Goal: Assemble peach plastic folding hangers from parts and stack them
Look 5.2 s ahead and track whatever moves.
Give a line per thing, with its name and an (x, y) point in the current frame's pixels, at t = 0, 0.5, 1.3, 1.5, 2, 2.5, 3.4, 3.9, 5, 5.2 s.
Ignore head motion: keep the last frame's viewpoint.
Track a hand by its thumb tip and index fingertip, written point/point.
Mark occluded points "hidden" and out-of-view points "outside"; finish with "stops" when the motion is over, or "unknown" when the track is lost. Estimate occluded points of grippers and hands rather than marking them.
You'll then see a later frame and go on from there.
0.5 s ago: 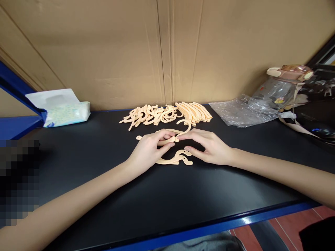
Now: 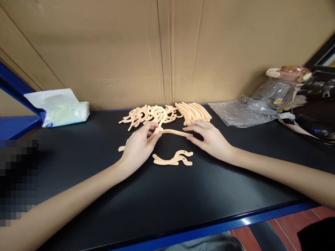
peach folding hanger body with hook: (161, 130) (158, 130) (166, 136) (166, 136) (167, 139) (166, 144) (167, 143) (168, 135) (178, 123) (179, 128)
left hand: (160, 133)/(158, 128) (156, 131)/(155, 126) (168, 140)/(167, 138) (167, 137)/(167, 143) (168, 137)/(166, 144) (169, 143)/(169, 146) (168, 143)/(168, 144) (167, 138)/(170, 134) (165, 137)/(169, 134) (167, 144)/(171, 142)
right hand: (189, 136)/(184, 131) (191, 131)/(190, 135) (185, 143)/(185, 144) (187, 140)/(185, 141) (187, 140)/(185, 142) (187, 141)/(185, 142) (187, 142)/(185, 143) (186, 139)/(185, 141) (192, 130)/(194, 133) (191, 135)/(194, 137)

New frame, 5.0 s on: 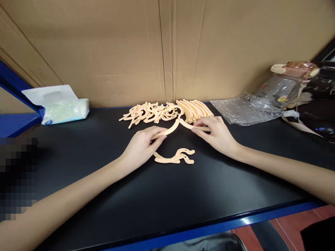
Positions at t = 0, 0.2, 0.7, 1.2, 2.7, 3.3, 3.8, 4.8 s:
peach folding hanger body with hook: (179, 121) (180, 126) (188, 137) (186, 143) (193, 153) (193, 159) stops
peach S-shaped hanger clip: (178, 153) (178, 153) (178, 153) (178, 153) (159, 158) (165, 148) (166, 144) (165, 155)
left hand: (166, 135)/(170, 132) (168, 142)/(172, 140) (167, 145)/(175, 144) (170, 143)/(176, 140) (164, 163)/(167, 160) (170, 149)/(163, 148) (166, 145)/(159, 152) (173, 160)/(160, 161)
right hand: (194, 128)/(196, 131) (193, 133)/(195, 134) (195, 138)/(192, 137) (189, 145)/(186, 145) (192, 157)/(184, 152) (191, 164)/(182, 158) (191, 162)/(181, 156) (191, 166)/(179, 159)

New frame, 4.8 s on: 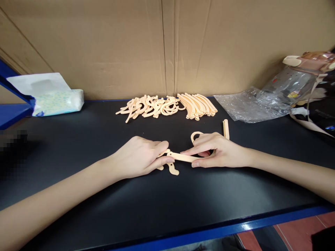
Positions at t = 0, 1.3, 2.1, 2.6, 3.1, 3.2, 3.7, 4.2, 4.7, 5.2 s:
peach folding hanger body with hook: (193, 159) (193, 160) (192, 161) (192, 162) (193, 162) (193, 162) (195, 149) (192, 143) stops
peach S-shaped hanger clip: (164, 153) (164, 153) (167, 155) (166, 158) (162, 161) (161, 159) (158, 150) (154, 142) (151, 135) (153, 135)
left hand: (173, 159)/(158, 159) (171, 159)/(157, 159) (171, 159)/(156, 161) (174, 162)/(157, 162) (173, 162)/(157, 163) (169, 159)/(159, 160) (164, 138)/(162, 140) (159, 137)/(157, 138) (145, 126)/(145, 128) (149, 127)/(146, 132)
right hand: (192, 166)/(180, 158) (192, 168)/(178, 158) (192, 169)/(178, 159) (192, 170)/(179, 160) (192, 170)/(182, 161) (193, 172)/(182, 160) (190, 142)/(186, 141) (192, 146)/(189, 139) (192, 149)/(187, 141) (194, 149)/(186, 145)

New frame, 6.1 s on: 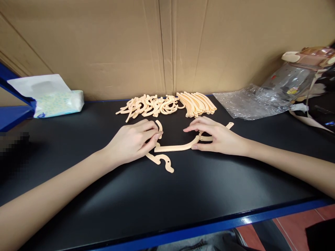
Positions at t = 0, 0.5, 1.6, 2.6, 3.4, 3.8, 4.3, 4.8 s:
peach folding hanger body with hook: (195, 142) (194, 141) (192, 141) (185, 149) (162, 150) (152, 149) (141, 149) (140, 149)
peach S-shaped hanger clip: (159, 130) (166, 137) hidden (163, 131) (164, 124) (156, 122) stops
peach S-shaped hanger clip: (157, 160) (157, 160) (157, 160) (157, 160) (157, 160) (181, 166) (202, 155) (197, 151)
left hand: (159, 135)/(160, 136) (168, 151)/(167, 142) (167, 149)/(176, 148) (159, 136)/(168, 139) (161, 134)/(167, 132) (157, 129)/(156, 132) (152, 126)/(155, 125) (147, 125)/(154, 124)
right hand: (192, 148)/(183, 134) (191, 148)/(184, 133) (193, 144)/(183, 138) (192, 157)/(185, 141) (192, 211)/(170, 184) (187, 173)/(182, 163) (198, 140)/(194, 152) (190, 152)/(193, 148)

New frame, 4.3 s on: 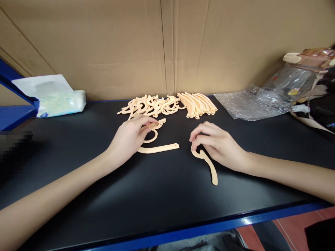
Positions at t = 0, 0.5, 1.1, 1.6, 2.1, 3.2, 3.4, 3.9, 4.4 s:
peach folding hanger body with hook: (142, 149) (141, 149) (133, 141) (137, 140) (138, 142) (147, 150) (147, 149) (146, 150) (149, 150)
peach S-shaped hanger clip: (203, 155) (198, 151) (198, 141) (195, 146) (191, 151) (194, 154) (185, 143) stops
left hand: (153, 126)/(157, 125) (148, 125)/(155, 124) (174, 151)/(174, 152) (179, 150)/(181, 148) (178, 154)/(185, 146) (163, 132)/(160, 120) (161, 130)/(161, 125) (160, 128)/(159, 127) (157, 130)/(161, 125)
right hand: (199, 140)/(195, 152) (191, 152)/(194, 149) (195, 145)/(182, 139) (191, 150)/(182, 145) (191, 154)/(186, 151) (193, 154)/(188, 157) (196, 152)/(188, 159) (195, 154)/(189, 160) (186, 161)/(180, 142)

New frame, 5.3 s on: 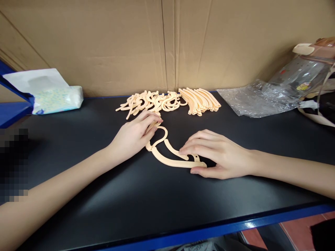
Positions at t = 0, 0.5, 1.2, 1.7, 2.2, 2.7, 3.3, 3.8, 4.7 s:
peach folding hanger body with hook: (153, 149) (154, 149) (153, 149) (152, 158) (152, 167) (153, 168) (166, 170) (193, 168) (196, 151)
peach S-shaped hanger clip: (157, 125) (157, 125) (157, 124) (166, 130) (172, 138) (173, 139) (169, 140) (173, 142) (169, 149)
peach S-shaped hanger clip: (184, 155) (180, 159) (179, 160) (180, 159) (180, 151) (181, 151) (184, 143) (190, 141) (180, 136)
left hand: (157, 126)/(163, 123) (158, 127)/(163, 124) (159, 128)/(159, 118) (164, 136)/(168, 127) (171, 144)/(174, 146) (167, 140)/(178, 143) (164, 141)/(176, 139) (165, 148)/(173, 146) (175, 158)/(180, 137)
right hand: (192, 171)/(182, 157) (195, 167)/(181, 162) (195, 166)/(181, 164) (194, 162)/(181, 160) (192, 153)/(185, 150) (192, 152)/(185, 147) (194, 141)/(190, 138) (195, 138)/(189, 133) (188, 167)/(179, 130)

